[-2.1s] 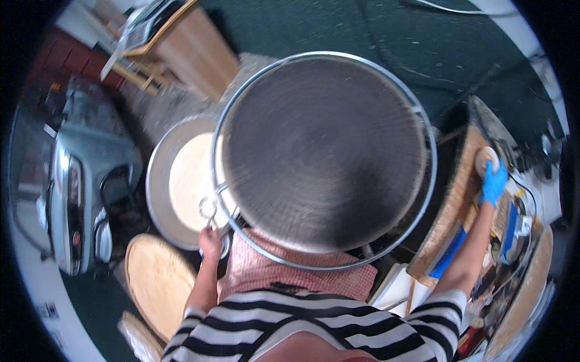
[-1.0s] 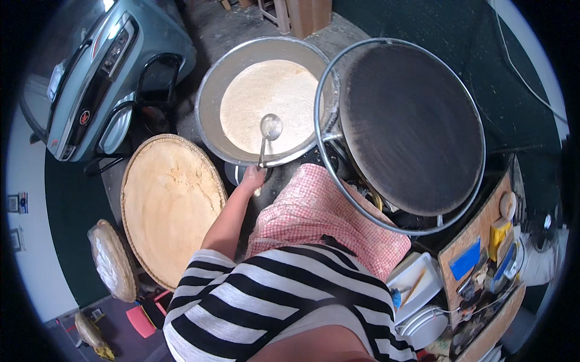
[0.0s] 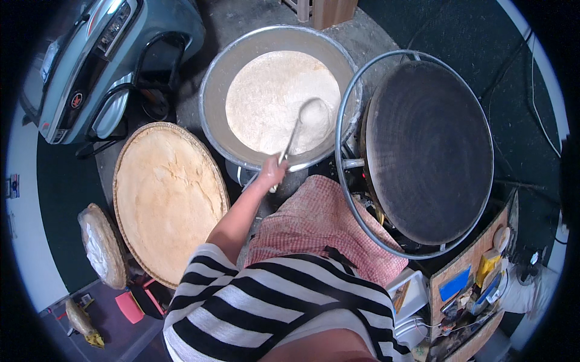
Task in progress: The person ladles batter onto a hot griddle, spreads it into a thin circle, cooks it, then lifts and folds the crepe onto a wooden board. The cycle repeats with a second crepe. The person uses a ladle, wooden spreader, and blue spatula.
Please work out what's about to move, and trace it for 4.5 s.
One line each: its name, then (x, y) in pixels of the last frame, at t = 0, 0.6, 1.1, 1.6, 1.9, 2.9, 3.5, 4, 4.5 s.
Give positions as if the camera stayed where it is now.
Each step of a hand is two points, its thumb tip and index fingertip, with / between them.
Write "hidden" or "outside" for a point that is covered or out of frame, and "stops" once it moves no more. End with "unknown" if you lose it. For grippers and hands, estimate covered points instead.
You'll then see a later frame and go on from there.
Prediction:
metal ladle: (296, 132) (307, 135) (286, 135) (302, 121) (388, 109) (340, 91) (272, 149) stops
wooden T-shaped spreader with metal handle: (399, 298) (400, 300) (411, 314) (407, 310) (404, 313) (431, 94) (425, 111) (413, 132) (410, 140)
left hand: (284, 163)/(281, 163) (292, 156)/(298, 158) (263, 158)/(275, 160) (268, 151)/(281, 153) (354, 137)/(353, 144) (296, 147)/(313, 142) (270, 168)/(262, 164) (348, 186)/(341, 191) (340, 161)/(337, 167)

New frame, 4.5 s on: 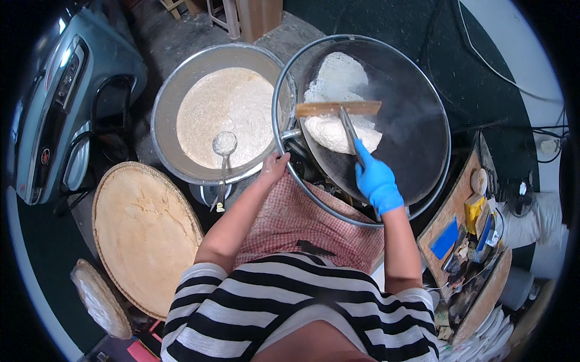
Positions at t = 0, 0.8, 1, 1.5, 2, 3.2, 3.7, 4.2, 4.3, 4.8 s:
wooden T-shaped spreader with metal handle: (343, 113) (344, 112) (355, 135) (366, 143) (365, 135) (366, 146) (365, 135) (351, 119) (345, 123) (350, 133)
left hand: (289, 155)/(288, 162) (288, 150)/(289, 157) (291, 168)/(292, 171) (293, 165)/(293, 171) (301, 183)/(303, 187) (296, 164)/(296, 172) (298, 180)/(302, 185) (283, 145)/(286, 155) (277, 144)/(282, 153) (295, 168)/(296, 176)
right hand: (362, 170)/(362, 143) (362, 167)/(362, 141) (371, 190)/(372, 162) (379, 193)/(379, 165) (377, 186)/(378, 159) (381, 198)/(380, 170) (379, 189)/(379, 162) (372, 177)/(371, 150) (368, 180)/(366, 152) (372, 188)/(369, 160)

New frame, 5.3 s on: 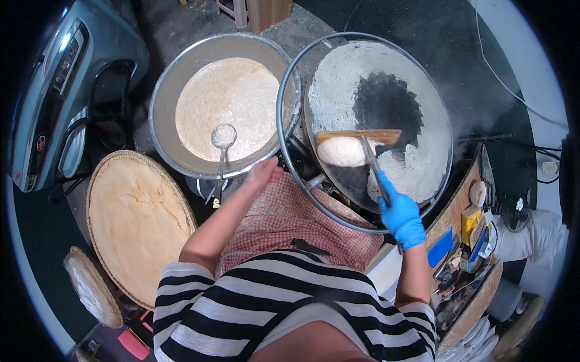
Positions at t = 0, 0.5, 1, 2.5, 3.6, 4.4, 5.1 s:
wooden T-shaped spreader with metal handle: (363, 141) (364, 133) (346, 93) (389, 122) (379, 112) (372, 110) (348, 108)
left hand: (277, 157)/(281, 166) (292, 162)/(292, 170) (298, 186)/(301, 190) (287, 168)/(292, 173) (274, 134)/(277, 143) (272, 132)/(274, 136) (257, 212)/(236, 202)
right hand: (380, 197)/(378, 168) (383, 188)/(383, 159) (397, 124)/(388, 109) (408, 163)/(408, 147) (405, 163)/(406, 147) (402, 159)/(401, 142) (393, 153)/(388, 139)

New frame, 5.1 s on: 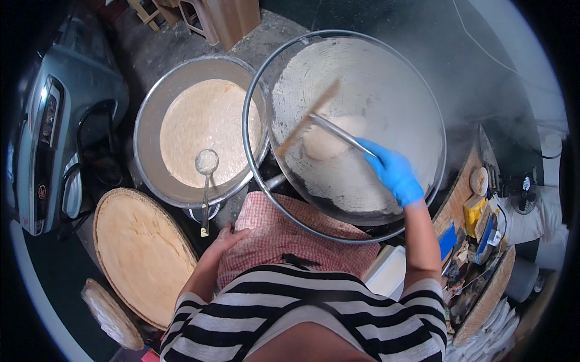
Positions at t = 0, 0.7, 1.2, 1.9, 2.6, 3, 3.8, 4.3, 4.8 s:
wooden T-shaped spreader with metal handle: (314, 119) (390, 109) (381, 187) (354, 164) (336, 129) (337, 170) (317, 166) (315, 175) (338, 169)
blue scraper spatula: (447, 241) (447, 241) (447, 241) (447, 241) (447, 241) (447, 241) (447, 241) (410, 231) (390, 239)
left hand: (247, 233)/(229, 223) (240, 233)/(223, 217) (297, 217)/(299, 219) (300, 214)/(301, 216) (285, 198)/(285, 206) (344, 227)/(344, 222) (317, 224)/(317, 217) (287, 211)/(302, 220) (296, 214)/(303, 219)
right hand: (371, 159)/(365, 145) (423, 142)/(420, 133) (373, 241)/(382, 225) (397, 175)/(398, 176) (365, 178)/(365, 177) (337, 241)/(353, 221) (443, 226)/(445, 225) (419, 235)/(415, 225) (399, 249)/(402, 227)

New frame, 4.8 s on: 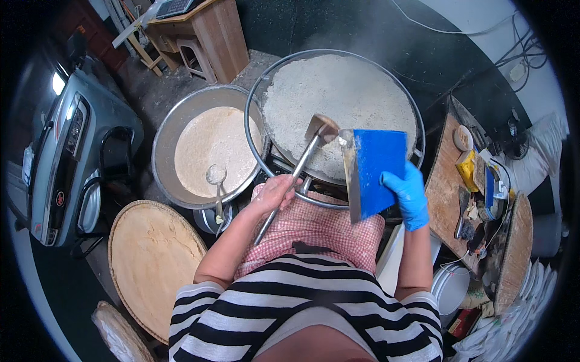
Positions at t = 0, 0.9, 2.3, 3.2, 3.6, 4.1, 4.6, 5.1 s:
wooden T-shaped spreader with metal handle: (319, 134) (255, 124) (265, 132) (262, 129) (260, 130) (257, 129) (249, 131) (260, 130)
blue scraper spatula: (374, 172) (319, 181) (351, 167) (376, 172) (374, 184) (364, 173) (384, 163) (353, 175)
left hand: (293, 176)/(301, 185) (247, 179)/(260, 178) (257, 185)/(269, 184) (256, 182)/(268, 181) (256, 182)/(268, 181) (254, 182)/(265, 180) (249, 184)/(260, 181) (255, 183)/(267, 181)
right hand: (384, 175)/(383, 162) (337, 187)/(331, 179) (357, 188)/(354, 171) (387, 193)/(382, 177) (376, 195)/(375, 182) (371, 193)/(367, 179) (387, 180)/(386, 165) (365, 191)/(360, 177)

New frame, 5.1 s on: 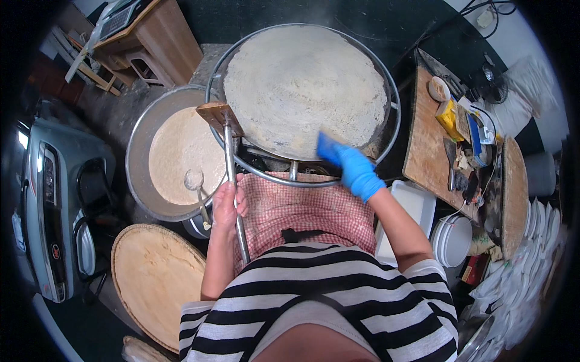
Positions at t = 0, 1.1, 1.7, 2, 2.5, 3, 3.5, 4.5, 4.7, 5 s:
wooden T-shaped spreader with metal handle: (225, 124) (218, 120) (371, 114) (405, 217) stops
blue scraper spatula: (330, 148) (317, 159) (368, 179) (413, 241) (399, 223) (394, 211) (368, 182) stops
left hand: (230, 181)/(242, 176) (225, 177)/(238, 170) (334, 182)/(339, 173) (306, 223)/(311, 221) (258, 178)/(262, 181) (248, 159)/(253, 164) (248, 154)/(251, 155) (251, 175)/(256, 185) (251, 174)/(256, 185) (248, 178)/(255, 185)
right hand: (347, 162)/(338, 149) (340, 176)/(332, 160) (375, 199)/(367, 188) (414, 248)/(405, 247) (404, 226)/(392, 228) (395, 216)/(391, 205) (371, 191)/(362, 186) (368, 194)/(359, 188) stops

